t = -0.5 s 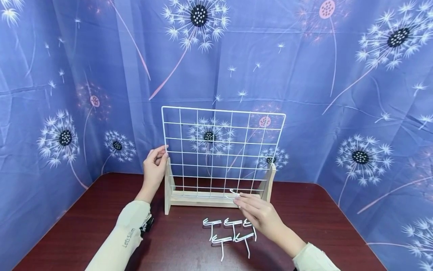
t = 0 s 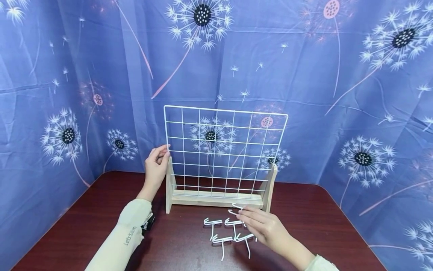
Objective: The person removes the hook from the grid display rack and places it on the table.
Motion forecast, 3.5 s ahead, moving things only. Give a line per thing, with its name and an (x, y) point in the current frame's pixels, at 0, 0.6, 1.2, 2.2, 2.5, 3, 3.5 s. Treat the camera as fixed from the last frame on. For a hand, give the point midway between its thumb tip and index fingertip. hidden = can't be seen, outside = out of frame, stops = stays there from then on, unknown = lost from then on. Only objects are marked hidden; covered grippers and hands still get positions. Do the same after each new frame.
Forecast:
white metal display hook: (236, 210) (236, 230) (235, 244) (233, 253) stops
right hand: (243, 220) (244, 242) (243, 256) (240, 267) (241, 270) outside (245, 270)

